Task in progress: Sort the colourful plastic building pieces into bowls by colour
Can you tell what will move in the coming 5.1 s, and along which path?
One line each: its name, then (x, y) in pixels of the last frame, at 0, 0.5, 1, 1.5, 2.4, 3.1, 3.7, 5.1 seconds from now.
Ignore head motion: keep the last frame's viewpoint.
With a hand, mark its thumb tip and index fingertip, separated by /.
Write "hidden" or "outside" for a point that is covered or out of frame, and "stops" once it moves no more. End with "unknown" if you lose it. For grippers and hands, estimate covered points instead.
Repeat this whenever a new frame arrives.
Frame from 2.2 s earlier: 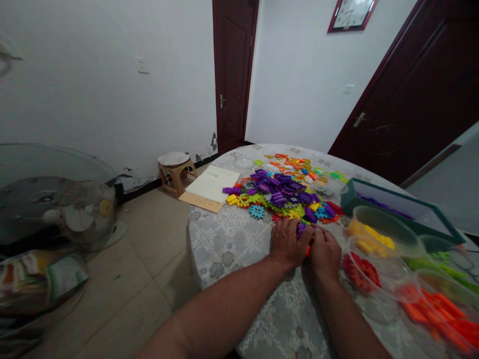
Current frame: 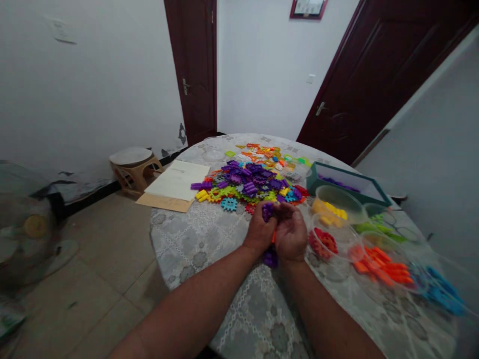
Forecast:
orange ridged block: (273, 238) (265, 225) (270, 229) (275, 233) (384, 232) hidden hidden hidden
small yellow piece: hidden hidden hidden hidden (287, 204) (297, 207) (344, 207) hidden
pale grey lattice gear: hidden (266, 200) (261, 197) (265, 196) (279, 205) (284, 214) (286, 215) (310, 209)
purple ridged block: (267, 210) (253, 201) (247, 197) (250, 196) (263, 199) (270, 205) stops
red-orange square gear: hidden (270, 215) (259, 214) (261, 215) (270, 224) (270, 230) stops
left hand: (277, 216)/(274, 206) (268, 204)/(259, 197) (260, 201)/(253, 193) (263, 201)/(257, 191) (275, 209)/(270, 197) (283, 216)/(276, 205) (285, 219)/(278, 206) (284, 218)/(279, 209)
right hand: (298, 213)/(284, 206) (292, 210)/(287, 206) (265, 229)/(268, 210) (271, 244)/(272, 241) (380, 233)/(376, 225) (302, 212)/(297, 206) (352, 210)/(346, 205) (313, 208)/(308, 203)

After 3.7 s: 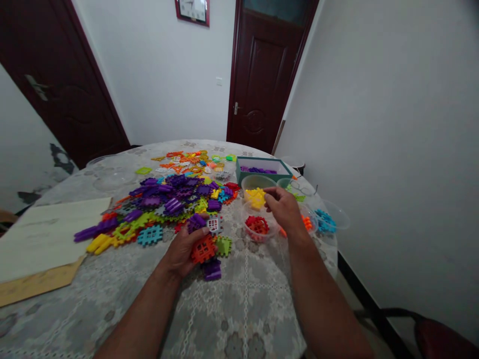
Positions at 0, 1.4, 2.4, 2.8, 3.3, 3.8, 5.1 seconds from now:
pale grey lattice gear: (214, 224) (233, 209) hidden hidden hidden hidden hidden
purple ridged block: (197, 222) (197, 223) (199, 228) (211, 211) (241, 171) hidden hidden
red-orange square gear: (204, 249) (204, 249) (204, 255) (205, 257) (206, 257) (206, 261) (198, 245)
left hand: (211, 229)/(205, 217) (211, 229)/(207, 220) (214, 235)/(212, 226) (214, 236)/(215, 226) (215, 234)/(215, 225) (217, 242)/(216, 232) (187, 214)/(203, 221)
right hand: (264, 196)/(261, 192) (235, 206)/(232, 203) (203, 220)/(198, 216) (217, 209)/(213, 208) (247, 172)/(245, 168) (204, 228)/(199, 229) (203, 258)/(189, 245)

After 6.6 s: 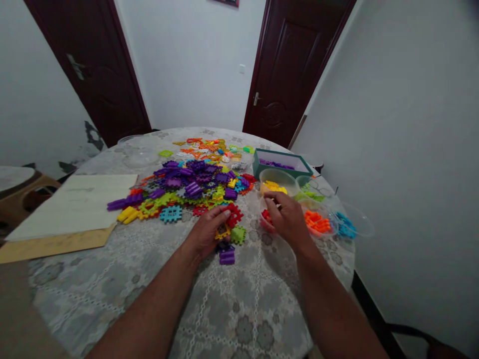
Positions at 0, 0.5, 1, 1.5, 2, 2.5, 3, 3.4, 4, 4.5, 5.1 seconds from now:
red round gear: (233, 214) (256, 205) (266, 214) hidden hidden hidden hidden hidden hidden hidden hidden
yellow square gear: (223, 233) (222, 226) (229, 220) (247, 208) (278, 189) hidden hidden hidden hidden hidden hidden
grey lattice gear: hidden hidden hidden (228, 217) (230, 215) (238, 211) (263, 202) (264, 196) (255, 185) hidden hidden
left hand: (234, 212)/(234, 211) (223, 207)/(234, 208) (230, 219)/(235, 209) (234, 213)/(233, 210) (231, 213)/(230, 207) (236, 213)/(233, 209) (233, 212)/(231, 210) (229, 212)/(228, 212) (222, 210)/(223, 210) (221, 213)/(224, 209) (239, 250)/(239, 233)
right hand: (268, 201)/(263, 196) (264, 205)/(258, 198) (256, 211)/(251, 203) (255, 208)/(251, 201) (284, 191)/(279, 184) (244, 217)/(238, 208) (263, 197)/(260, 191) (264, 196)/(262, 192) (256, 186)/(255, 179) (261, 219)/(255, 206) (243, 252)/(232, 247)

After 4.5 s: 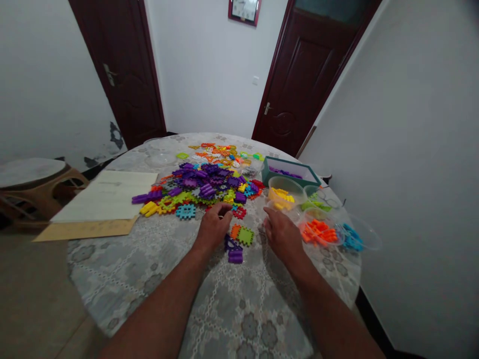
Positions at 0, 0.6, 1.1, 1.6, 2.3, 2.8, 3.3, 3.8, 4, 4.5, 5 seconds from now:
purple flat gear: (233, 244) hidden hidden hidden (230, 227) (237, 236) (283, 174) hidden hidden hidden hidden
lime green square gear: (245, 236) (248, 234) (250, 232) (247, 219) (222, 195) (228, 199) (237, 202) (246, 208) (253, 206) (317, 190) hidden
orange square gear: (236, 232) hidden hidden hidden (231, 206) (235, 214) (240, 220) (246, 226) (248, 229) (251, 218) (252, 218)
purple ridged block: (235, 256) hidden hidden hidden (227, 221) (227, 217) (227, 212) (235, 215) (238, 216) (236, 215) (240, 218)
left hand: (233, 213)/(235, 210) (247, 250)/(247, 235) (240, 239)/(241, 236) (234, 223)/(236, 223) (233, 199)/(224, 205) (235, 205)/(230, 209) (242, 210)/(241, 212) unknown
right hand: (270, 222)/(264, 209) (253, 250)/(244, 244) (245, 259)/(235, 254) (245, 257)/(235, 250) (247, 239)/(243, 228) (248, 238)/(244, 236) (291, 179)/(288, 175) (254, 204)/(249, 201) (261, 204)/(256, 200) (323, 185)/(320, 179) (258, 220)/(253, 211)

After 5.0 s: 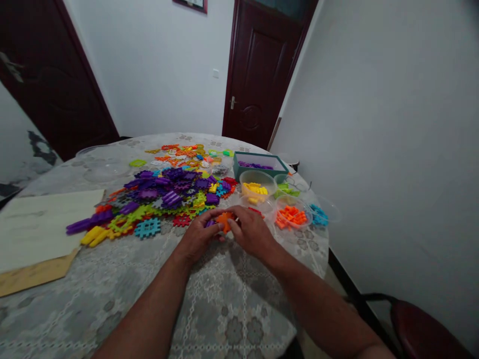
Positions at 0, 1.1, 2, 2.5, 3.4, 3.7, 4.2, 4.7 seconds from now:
orange square gear: (225, 220) (283, 213) hidden hidden hidden hidden hidden hidden
purple ridged block: (210, 223) (220, 218) (227, 225) (235, 214) hidden hidden hidden hidden
left hand: (226, 225)/(226, 211) (226, 225)/(221, 206) (228, 231)/(227, 208) (230, 231)/(233, 214) (235, 244)/(241, 222) (235, 244)/(240, 226) (195, 217)/(198, 209) (104, 213)/(101, 199)
right hand: (230, 221)/(224, 214) (281, 216)/(275, 206) (238, 232)/(228, 218) (238, 219)/(230, 209) (283, 223)/(276, 214) (277, 224)/(272, 216) (231, 258)/(221, 255) (165, 302)/(151, 312)

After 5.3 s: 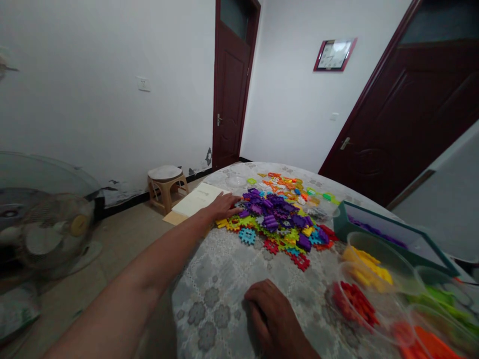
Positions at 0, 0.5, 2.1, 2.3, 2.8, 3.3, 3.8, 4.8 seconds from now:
long purple ridged piece: hidden hidden (277, 261) (278, 259) (268, 294) (276, 311) stops
yellow ridged block: (223, 223) hidden (267, 274) (269, 273) (273, 276) (277, 279) (282, 283) (288, 285)
left hand: (242, 210)/(243, 200) (249, 221)/(243, 209) unknown
right hand: (256, 305)/(245, 303) (261, 292)/(252, 283) (276, 280)/(279, 259) (280, 280)/(281, 258) (280, 274)/(280, 256) (288, 271)/(284, 252) (293, 264)/(286, 250) (300, 266)/(307, 245)

